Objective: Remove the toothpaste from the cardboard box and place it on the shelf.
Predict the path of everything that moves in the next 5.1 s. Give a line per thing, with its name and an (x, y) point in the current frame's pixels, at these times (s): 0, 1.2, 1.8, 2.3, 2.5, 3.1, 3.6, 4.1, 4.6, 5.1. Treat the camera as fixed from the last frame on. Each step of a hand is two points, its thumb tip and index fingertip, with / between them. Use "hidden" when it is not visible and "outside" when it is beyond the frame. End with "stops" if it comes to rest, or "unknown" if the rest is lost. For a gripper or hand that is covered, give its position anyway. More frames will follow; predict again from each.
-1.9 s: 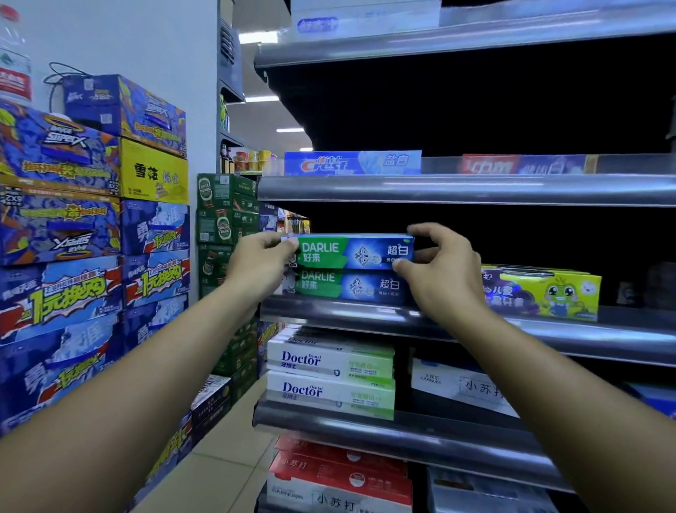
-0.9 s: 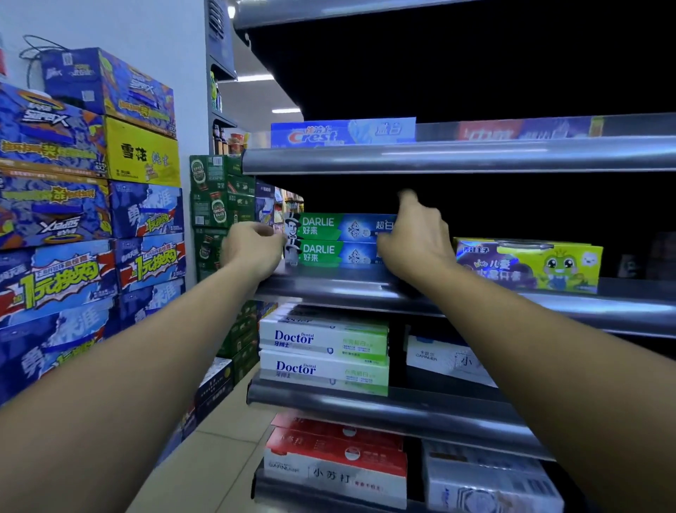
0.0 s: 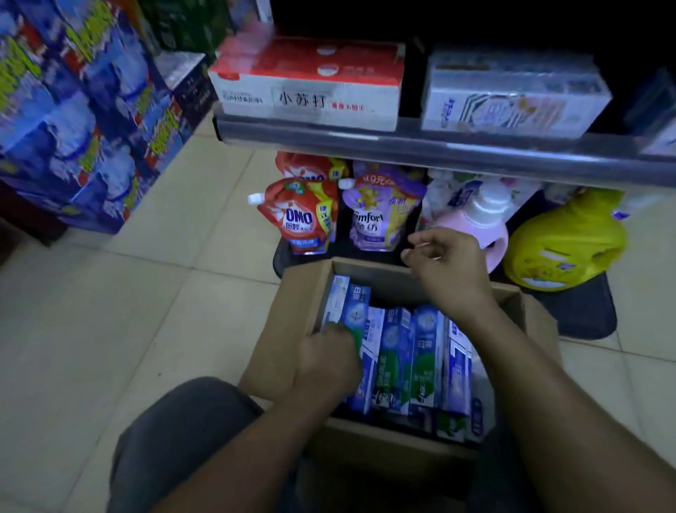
green and blue Darlie toothpaste box: (354, 319) (427, 273) (440, 248) (437, 251) (437, 251) (437, 246) (431, 168) hidden hidden hidden
green and blue Darlie toothpaste box: (394, 358) (394, 358) (399, 347) (400, 349) (405, 349) (404, 326) (350, 241) outside outside outside
left hand: (353, 350)/(341, 334) (399, 333)/(381, 303) (412, 394)/(394, 356) (412, 390)/(389, 344) (409, 394)/(404, 346) (410, 334)/(395, 327) (322, 234)/(326, 234) unknown
right hand: (406, 252)/(407, 249) (461, 232)/(470, 240) (486, 216)/(495, 225) (481, 215)/(491, 226) (483, 214)/(491, 223) (486, 211)/(488, 216) (525, 132)/(517, 122) unknown

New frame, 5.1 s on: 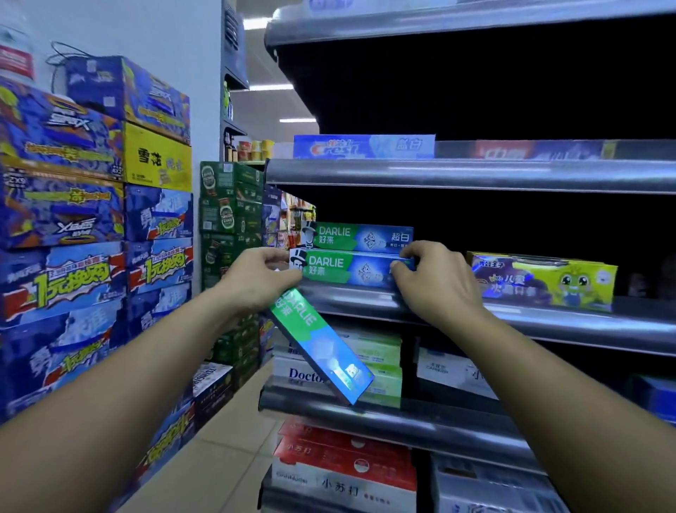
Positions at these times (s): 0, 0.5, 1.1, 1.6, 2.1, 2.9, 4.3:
green and blue Darlie toothpaste box: (320, 344) (330, 294) (354, 227) (356, 238) stops
left hand: (298, 276)/(288, 257) (277, 251)/(253, 263) (300, 228)/(286, 213) (313, 249)/(293, 246) (287, 250)/(279, 242) outside outside
right hand: (396, 260)/(402, 248) (383, 311)/(400, 297) (404, 233)/(422, 224) (402, 254)/(413, 258) (413, 245)/(421, 241) outside outside

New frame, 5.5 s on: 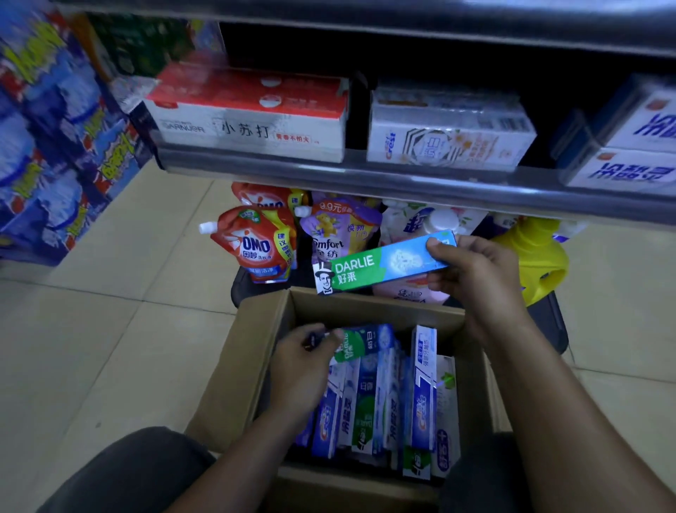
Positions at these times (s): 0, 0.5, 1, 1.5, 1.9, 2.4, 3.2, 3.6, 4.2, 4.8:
green and blue Darlie toothpaste box: (386, 262) (329, 138) hidden hidden hidden hidden hidden hidden hidden hidden
green and blue Darlie toothpaste box: (352, 343) (228, 219) hidden hidden outside hidden hidden hidden hidden hidden
green and blue Darlie toothpaste box: (367, 402) (367, 402) (367, 402) (367, 402) (367, 402) (367, 402) (367, 402) (367, 402) (367, 402) (366, 383)
left hand: (339, 329)/(333, 328) (174, 158)/(190, 132) unknown
right hand: (430, 244)/(429, 246) (417, 115)/(428, 104) unknown

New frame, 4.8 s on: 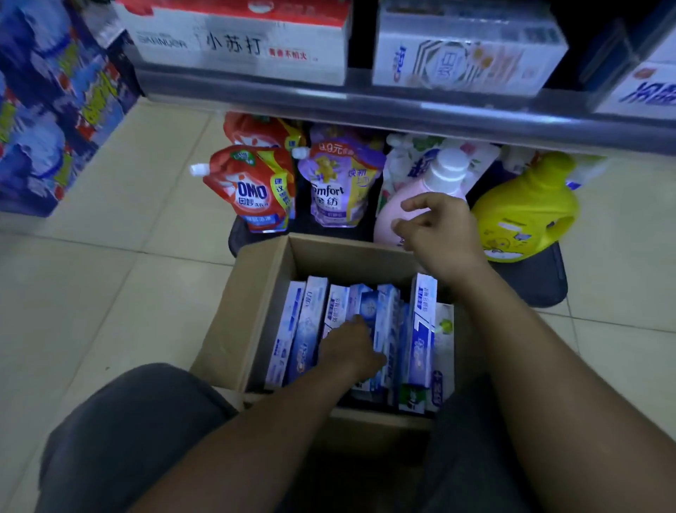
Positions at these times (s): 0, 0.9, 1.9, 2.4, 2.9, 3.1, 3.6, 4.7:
green and blue Darlie toothpaste box: (365, 328) (379, 278) (449, 241) (403, 217) outside hidden hidden hidden
green and blue Darlie toothpaste box: (412, 397) (412, 397) (405, 363) (349, 302) (139, 46) outside hidden hidden
left hand: (385, 351)/(357, 320) (376, 322)/(362, 284) (423, 405)/(391, 360) (344, 292)/(333, 296) (117, 7)/outside outside unknown
right hand: (392, 221)/(398, 209) (392, 217)/(401, 233) (469, 192)/(484, 208) (435, 179)/(440, 192) outside unknown

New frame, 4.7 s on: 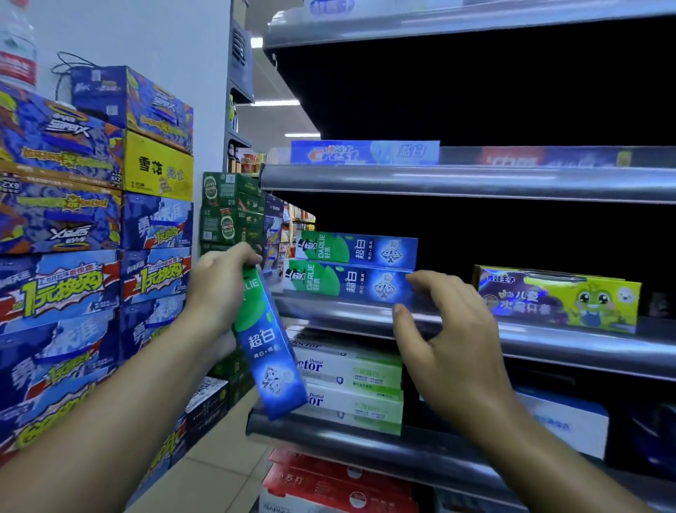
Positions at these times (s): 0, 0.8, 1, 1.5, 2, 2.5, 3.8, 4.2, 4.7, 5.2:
green and blue Darlie toothpaste box: (266, 341) (349, 241) (354, 249) (356, 249) hidden hidden hidden hidden hidden hidden
left hand: (261, 253)/(255, 261) (289, 221)/(293, 226) (306, 247)/(290, 241) (308, 245)/(295, 252) (342, 396)/(334, 384) outside outside outside outside outside
right hand: (399, 308)/(404, 283) (411, 245)/(427, 233) (405, 258)/(414, 231) (401, 265)/(412, 232) (484, 381)/(489, 381) outside outside outside outside outside

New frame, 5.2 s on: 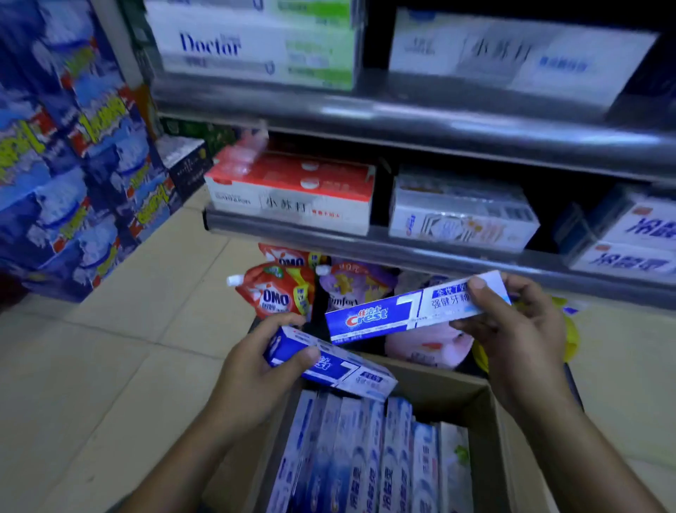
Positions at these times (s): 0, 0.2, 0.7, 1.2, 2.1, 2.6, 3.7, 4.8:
blue and white Crest 7 toothpaste box: (416, 308) (402, 229) hidden hidden hidden hidden hidden hidden
blue and white Crest 7 toothpaste box: (331, 364) (287, 309) outside outside hidden hidden hidden hidden
left hand: (317, 346)/(303, 321) (269, 274)/(253, 247) outside unknown
right hand: (473, 281)/(483, 277) (487, 209)/(495, 198) unknown

